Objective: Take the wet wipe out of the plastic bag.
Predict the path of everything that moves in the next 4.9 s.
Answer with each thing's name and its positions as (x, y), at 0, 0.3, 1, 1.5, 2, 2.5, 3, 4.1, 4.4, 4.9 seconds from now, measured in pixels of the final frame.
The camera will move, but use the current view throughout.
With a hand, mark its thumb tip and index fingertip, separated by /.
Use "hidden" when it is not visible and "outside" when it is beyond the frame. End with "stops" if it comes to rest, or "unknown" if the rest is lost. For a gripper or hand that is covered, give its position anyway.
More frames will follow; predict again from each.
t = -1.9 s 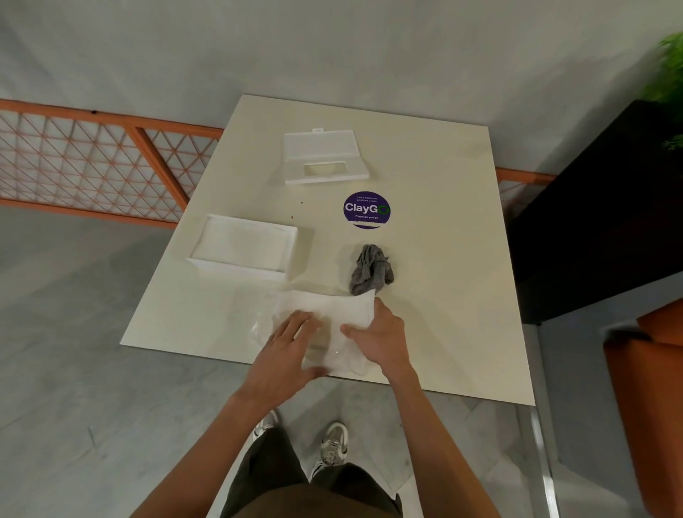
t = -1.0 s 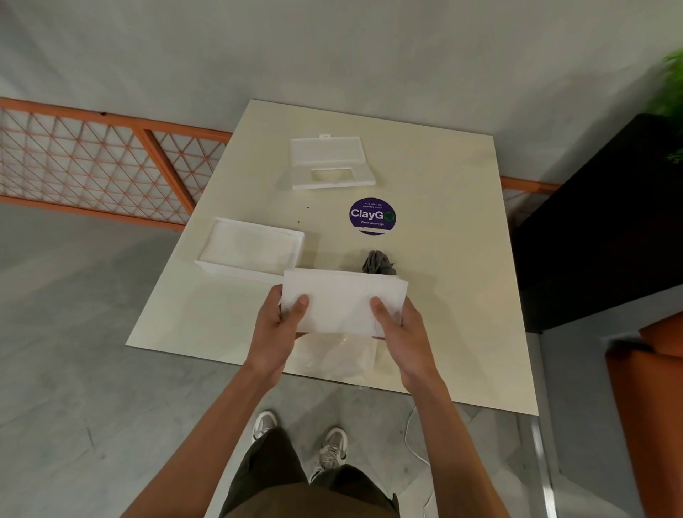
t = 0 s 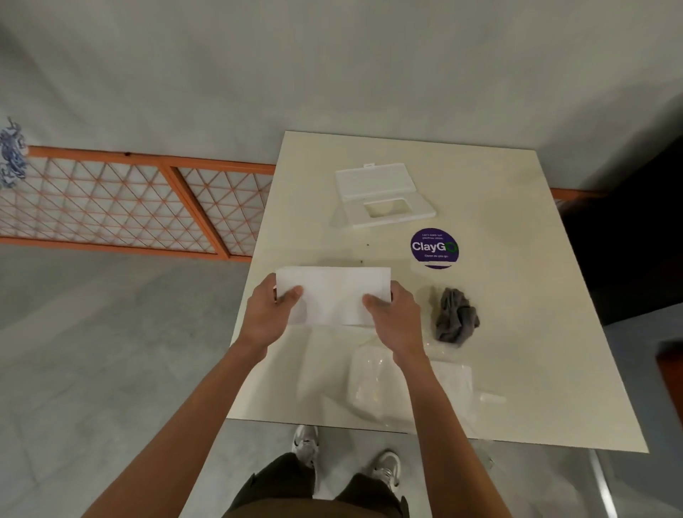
clear plastic bag of wipes: (411, 386) (411, 386) (411, 386) (411, 386) (411, 386) (411, 386) (411, 386) (411, 386) (426, 377) (397, 373)
left hand: (299, 284)/(297, 282) (288, 285)/(281, 291) (273, 280)/(272, 276) (275, 284)/(274, 280) (273, 288)/(274, 284) (284, 285)/(280, 281) (293, 297)/(297, 284) (343, 313)/(344, 297) (415, 357)/(415, 350) (423, 412)/(420, 390)
right hand: (369, 297)/(371, 291) (369, 299)/(375, 293) (377, 298)/(371, 299) (379, 301)/(373, 302) (360, 293)/(376, 300) (377, 291)/(382, 296) (364, 299)/(368, 275) (393, 304)/(390, 293) (494, 363)/(484, 356) (459, 403)/(455, 369)

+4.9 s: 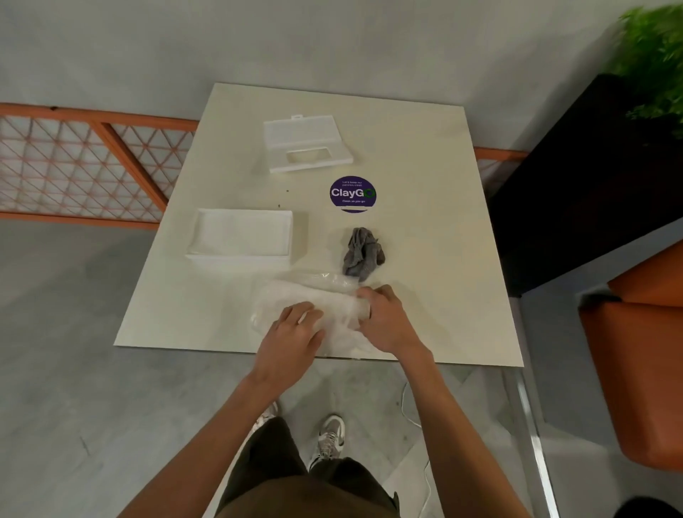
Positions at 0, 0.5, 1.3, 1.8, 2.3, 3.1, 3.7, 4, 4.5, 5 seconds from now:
white wet wipe stack: (323, 309) (324, 315) (374, 294) (362, 275) (326, 280) (242, 229) (232, 216) (236, 220) (232, 217) (233, 222)
left hand: (317, 333)/(317, 315) (322, 339)/(321, 319) (305, 332)/(299, 321) (297, 258)/(307, 258) (267, 272)/(284, 263) (181, 228)/(185, 217) (191, 204)/(191, 218) (197, 207)/(196, 219) (200, 218)/(185, 196) (202, 223)/(201, 217)
right hand: (353, 325)/(353, 297) (346, 326)/(355, 322) (400, 300)/(397, 284) (385, 275)/(390, 260) (385, 265)/(381, 262) (291, 242)/(287, 229) (277, 229)/(279, 222) (286, 233)/(282, 228) (284, 222)/(289, 215) (282, 230)/(290, 217)

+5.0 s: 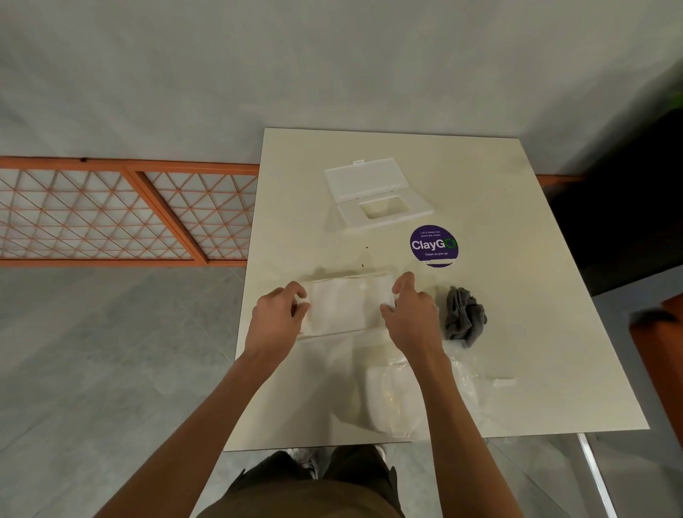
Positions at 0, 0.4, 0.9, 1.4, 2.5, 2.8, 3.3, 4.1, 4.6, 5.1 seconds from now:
white wet wipe stack: hidden hidden hidden hidden hidden (432, 396) (430, 402) (453, 393) (580, 372) (526, 364)
clear plastic bag of wipes: (420, 392) (420, 392) (420, 392) (420, 392) (420, 392) (415, 381) (406, 383) (407, 383) (423, 378) (432, 386)
left hand: (304, 305)/(303, 299) (322, 306)/(319, 295) (343, 314)/(341, 285) (337, 319)/(338, 287) (402, 376)/(384, 353) (392, 393)/(376, 371) (384, 393)/(370, 378) (382, 395)/(372, 388) (439, 391)/(419, 367) (483, 367)/(468, 345)
right hand: (390, 305)/(399, 292) (388, 303)/(394, 293) (373, 312)/(373, 282) (371, 315)/(364, 278) (503, 371)/(487, 369) (461, 393)/(455, 367) (457, 389)/(466, 383) (487, 387)/(490, 379) (606, 344)/(616, 331) (569, 352)/(574, 339)

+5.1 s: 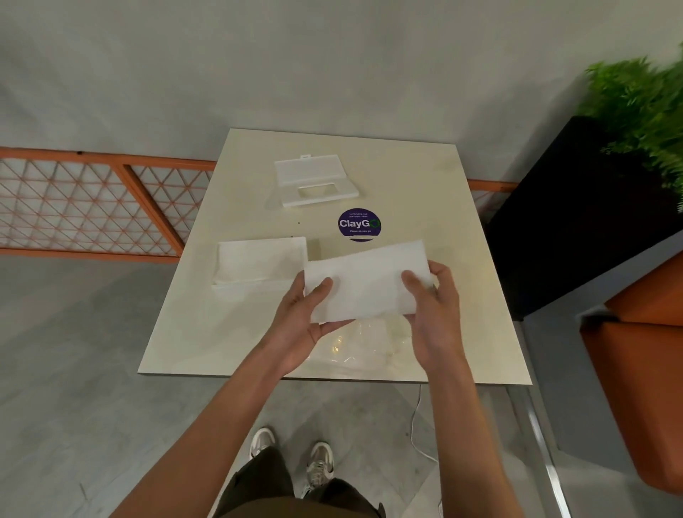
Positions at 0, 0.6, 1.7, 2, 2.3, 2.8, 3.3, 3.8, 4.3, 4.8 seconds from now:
white wet wipe stack: (368, 282) (283, 248) (259, 256) (258, 255) (260, 256) (262, 258) stops
left hand: (331, 282)/(331, 272) (243, 244)/(244, 235) (221, 248)/(226, 228) (232, 254)/(229, 228) (220, 251)/(214, 234) (219, 259)/(215, 245) (215, 263)/(213, 246) (225, 274)/(226, 261) (239, 265)/(254, 236) (211, 273)/(227, 256)
right hand: (406, 275)/(415, 268) (317, 252)/(317, 246) (303, 250)/(302, 249) (299, 249)/(307, 239) (302, 253)/(309, 251) (301, 260)/(303, 260) (301, 263)/(305, 257) (296, 259)/(296, 246) (285, 274)/(272, 241) (302, 262)/(290, 241)

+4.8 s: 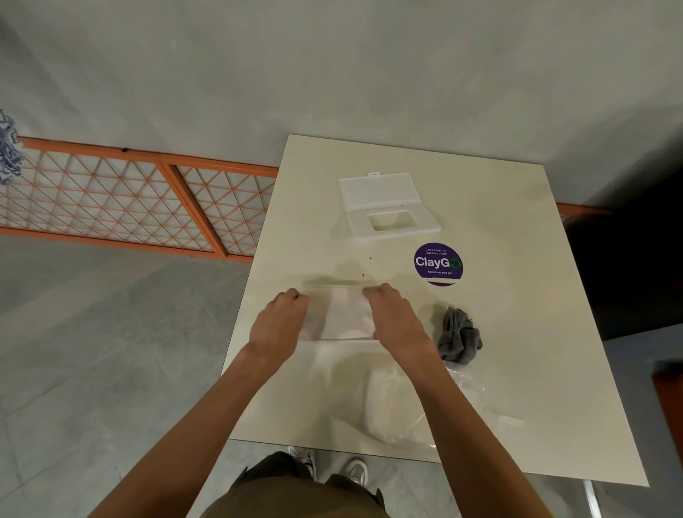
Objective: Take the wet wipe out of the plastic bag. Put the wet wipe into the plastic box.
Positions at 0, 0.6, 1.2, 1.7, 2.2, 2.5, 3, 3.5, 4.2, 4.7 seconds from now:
white hinged plastic box lid: (386, 206) (386, 206) (385, 206) (384, 208) (346, 236) (335, 243) stops
left hand: (282, 325)/(299, 305) (329, 266)/(325, 262) (351, 215)/(346, 227) (352, 226)/(345, 228) (301, 252)/(299, 243) (290, 267)/(292, 258) (302, 265)/(298, 251) (321, 326)/(320, 303) (305, 315)/(310, 316) (311, 311)/(305, 309)
right hand: (383, 318)/(369, 289) (376, 277)/(383, 267) (426, 205)/(436, 204) (427, 223)/(433, 226) (387, 255)/(388, 262) (375, 269)/(377, 272) (379, 264)/(385, 255) (352, 333)/(355, 301) (343, 332)/(346, 304) (351, 306)/(357, 301)

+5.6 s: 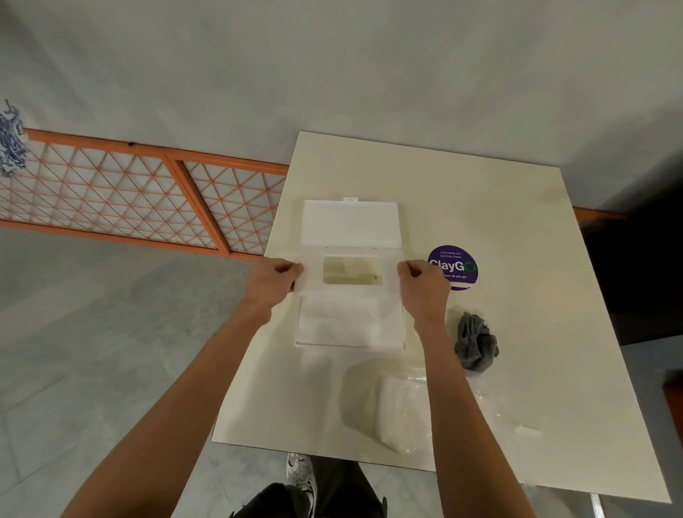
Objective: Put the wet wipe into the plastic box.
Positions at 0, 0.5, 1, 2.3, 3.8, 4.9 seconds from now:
white hinged plastic box lid: (351, 248) (353, 284) (351, 288) (352, 286) stops
left hand: (299, 268)/(303, 271) (295, 308)/(296, 317) (295, 313)/(295, 312) (296, 290)/(291, 293) (332, 309)/(330, 306) (338, 323)/(334, 319)
right hand: (407, 265)/(400, 276) (411, 310)/(409, 302) (408, 318)/(407, 308) (404, 297)/(412, 301) (366, 311)/(363, 311) (360, 315)/(365, 310)

